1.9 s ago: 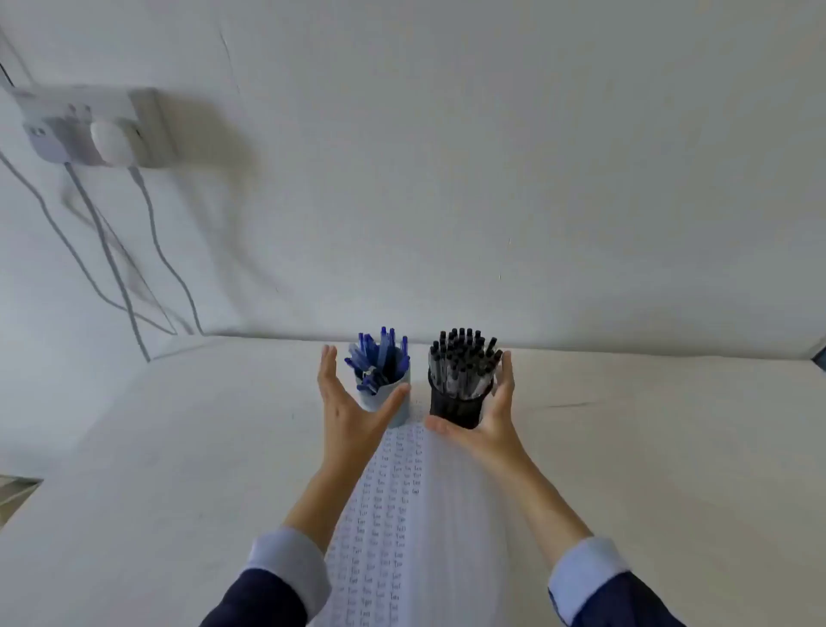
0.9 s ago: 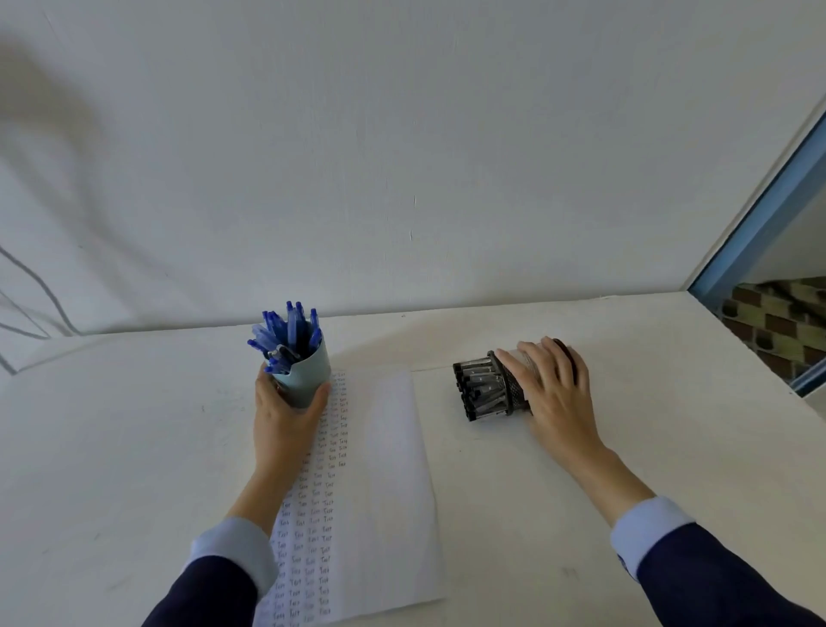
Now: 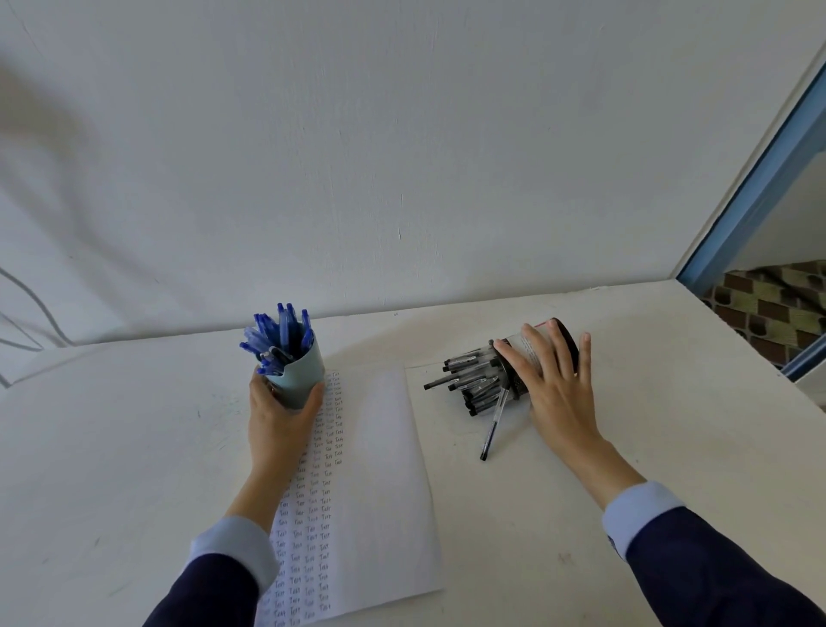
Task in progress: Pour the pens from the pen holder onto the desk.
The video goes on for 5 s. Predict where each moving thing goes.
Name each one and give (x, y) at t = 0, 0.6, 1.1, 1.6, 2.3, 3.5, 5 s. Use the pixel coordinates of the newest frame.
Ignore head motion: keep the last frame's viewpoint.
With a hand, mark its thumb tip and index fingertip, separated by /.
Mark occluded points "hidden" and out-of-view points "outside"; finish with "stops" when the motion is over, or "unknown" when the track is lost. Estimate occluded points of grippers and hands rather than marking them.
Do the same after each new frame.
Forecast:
teal bear pen holder: (296, 375) (296, 375) (297, 374) (297, 375) (295, 376) (293, 369) (71, 448)
black mesh pen holder: (534, 357) (554, 370) (557, 361) (568, 357) (593, 350) (407, 333) (407, 333)
bunch of black pens: (478, 381) (492, 399) (492, 398) (499, 396) (516, 397) stops
bunch of blue pens: (279, 336) (278, 337) (278, 336) (279, 337) (279, 336) (286, 335) (191, 451)
left hand: (322, 385)/(278, 373) (323, 386)/(277, 373) (323, 387)/(279, 374) (323, 387)/(277, 373) (323, 386)/(277, 372) (320, 383)/(279, 358) (39, 490)/(94, 420)
right hand: (565, 390)/(508, 335) (585, 406)/(530, 349) (587, 394)/(533, 342) (598, 385)/(543, 341) (625, 380)/(568, 331) (345, 397)/(350, 357) (321, 441)/(330, 394)

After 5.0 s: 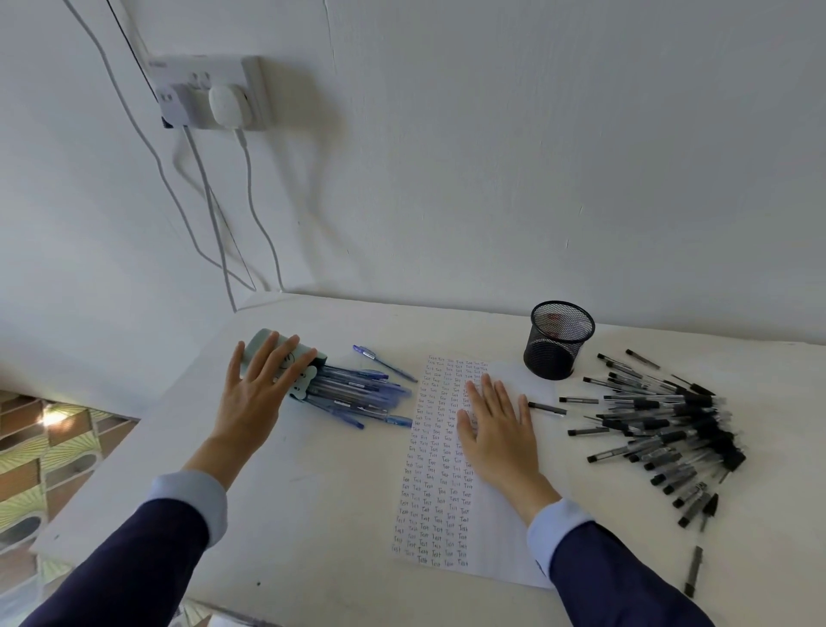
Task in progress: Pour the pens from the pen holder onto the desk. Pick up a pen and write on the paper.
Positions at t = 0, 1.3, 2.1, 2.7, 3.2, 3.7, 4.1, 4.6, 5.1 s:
teal bear pen holder: (281, 363) (426, 304) (437, 311) stops
blue click pen: (383, 362) (383, 362) (383, 362) (383, 362) (383, 362) (383, 362) (382, 366) (397, 354) (495, 440)
black-grip clear pen: (572, 414) (572, 414) (572, 414) (564, 395) (581, 417) hidden hidden hidden hidden
left hand: (257, 387)/(300, 346) (448, 319)/(411, 293) (462, 387)/(465, 371) (477, 404)/(476, 369) (475, 403)/(475, 377) (373, 340)/(387, 346) (378, 357)/(383, 355) (389, 351)/(391, 343) (490, 442)/(479, 425)
right hand: (465, 414)/(473, 377) (464, 415)/(470, 387) (556, 419)/(546, 391) (561, 398)/(558, 391) (594, 414)/(581, 401) (512, 411)/(501, 402) (497, 424)/(486, 415) (496, 423)/(494, 381) (500, 426)/(496, 398)

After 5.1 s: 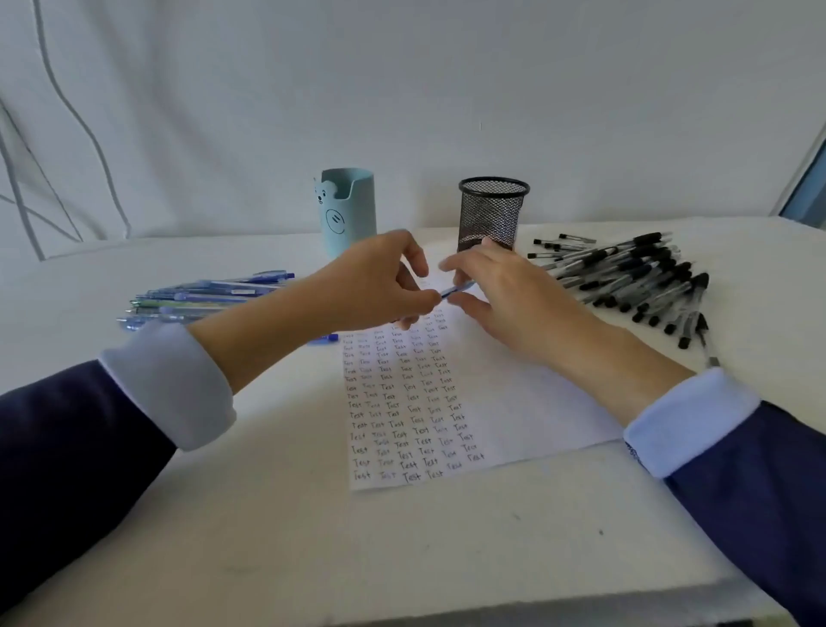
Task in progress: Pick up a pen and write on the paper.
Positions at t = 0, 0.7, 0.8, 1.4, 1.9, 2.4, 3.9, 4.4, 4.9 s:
blue click pen: (452, 291) (545, 215) (559, 221) (499, 271) (495, 261) (484, 268) (488, 267) (491, 265) (473, 269)
left hand: (445, 297)/(427, 279) (412, 338)/(407, 295) (410, 343)/(408, 293) (417, 346)/(410, 298) (410, 315)/(417, 292) stops
right hand: (452, 287)/(441, 255) (572, 160)/(554, 240) (608, 140)/(573, 242) (470, 264)/(431, 279) (441, 288)/(472, 305) (430, 297)/(461, 313) (437, 301)/(470, 312) (441, 298)/(475, 309) (448, 243)/(449, 272)

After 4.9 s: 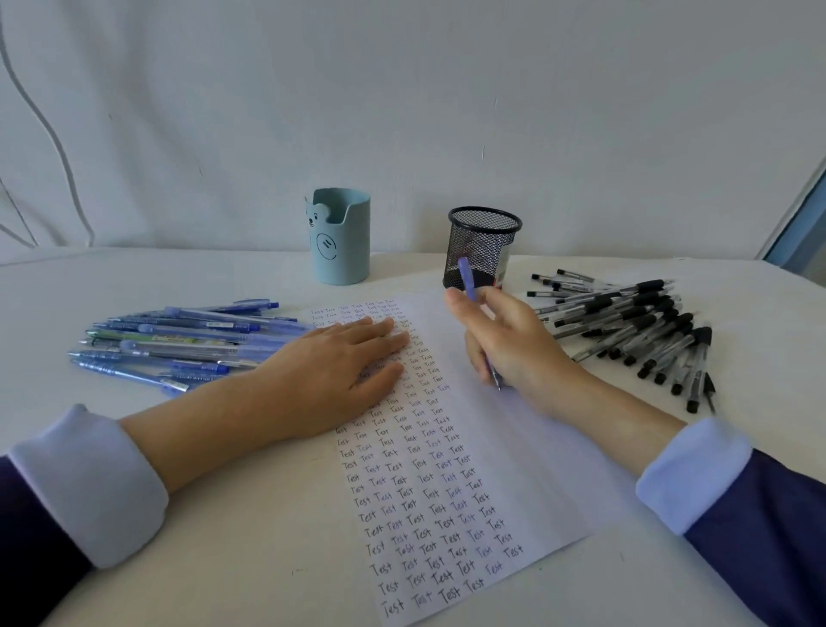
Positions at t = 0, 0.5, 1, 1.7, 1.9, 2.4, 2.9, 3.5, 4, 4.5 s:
blue click pen: (479, 321) (498, 324) (538, 278) (569, 268) (579, 286) (608, 243) (533, 284) stops
black-grip clear pen: hidden hidden hidden (559, 430) (559, 430) (559, 430) (559, 430) (559, 430) (559, 430) (534, 352)
right hand: (451, 288)/(450, 317) (467, 280)/(448, 289) (500, 244)/(500, 285) (545, 271)/(568, 295) (552, 289)/(571, 311) (577, 221)/(567, 258) (499, 283)/(524, 284) (476, 278)/(500, 255) (460, 299)/(489, 293) (502, 340)/(494, 331)

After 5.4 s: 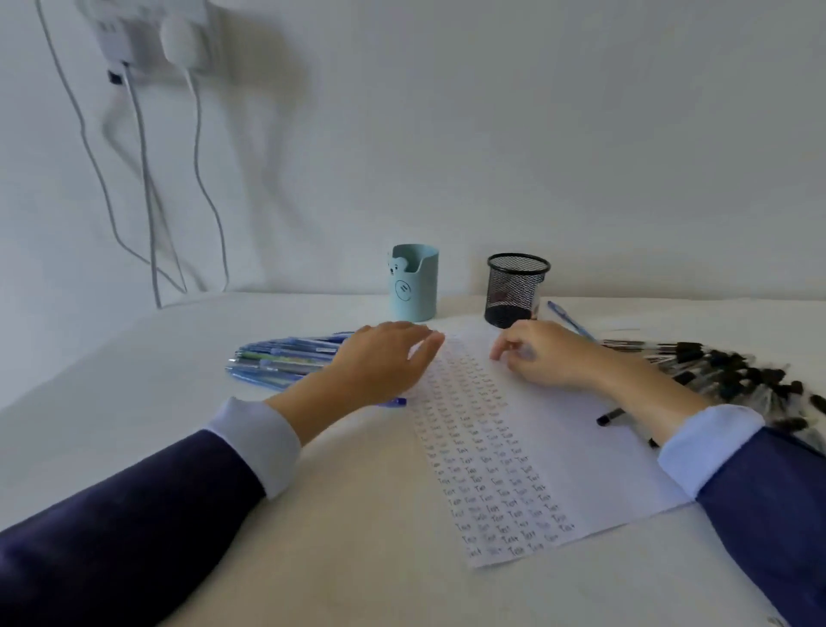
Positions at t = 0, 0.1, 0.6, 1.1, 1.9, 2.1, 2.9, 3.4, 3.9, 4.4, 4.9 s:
blue click pen: hidden hidden (464, 360) (494, 376) (547, 342) (562, 329) (548, 349) (547, 351) (547, 351) (550, 350) (556, 344)
left hand: (441, 339)/(438, 327) (387, 323)/(391, 307) (474, 373)/(472, 364) (404, 372)/(401, 339) (397, 369)/(383, 337) (426, 360)/(414, 321) (452, 395)/(460, 356) stops
right hand: (509, 355)/(491, 363) (518, 353)/(500, 362) (538, 357)/(522, 363) (510, 384)/(519, 377) (560, 274)/(539, 318) (530, 271)/(489, 307) (504, 370)/(530, 383) (501, 370)/(530, 384) (502, 373)/(535, 385) (508, 373)/(542, 383) (510, 358)/(525, 381)

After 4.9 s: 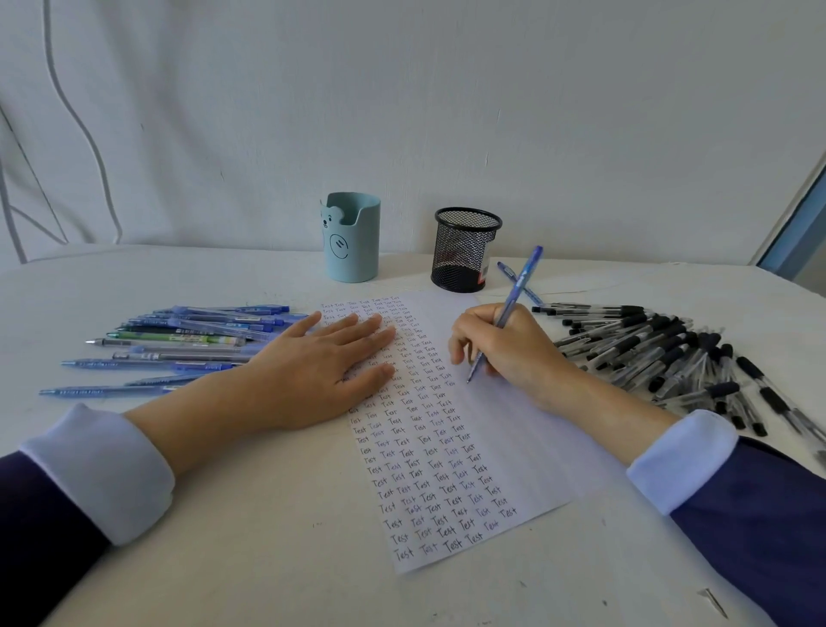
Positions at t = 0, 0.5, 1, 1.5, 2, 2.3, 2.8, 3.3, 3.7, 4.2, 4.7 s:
blue click pen: (506, 312) (479, 315) (552, 246) (520, 274) stops
blue click pen: (241, 309) (241, 309) (241, 309) (241, 309) (245, 308) (270, 280) (409, 366) (472, 252) (509, 283) (500, 305) (511, 323)
left hand: (390, 368)/(404, 319) (388, 369)/(403, 320) (387, 366)/(404, 320) (390, 358)/(400, 314) (270, 297)/(266, 297) (285, 276)/(293, 279) (361, 322)/(372, 292) (374, 353)/(383, 320) stops
right hand: (455, 324)/(470, 350) (462, 283)/(434, 310) (547, 239)/(561, 267) (524, 260)/(538, 278) (468, 297)/(477, 324) (455, 311)/(486, 335) (414, 355)/(417, 341) (483, 230)/(483, 232) (529, 213)/(486, 252) (478, 263)/(428, 279) (436, 336)/(472, 353)

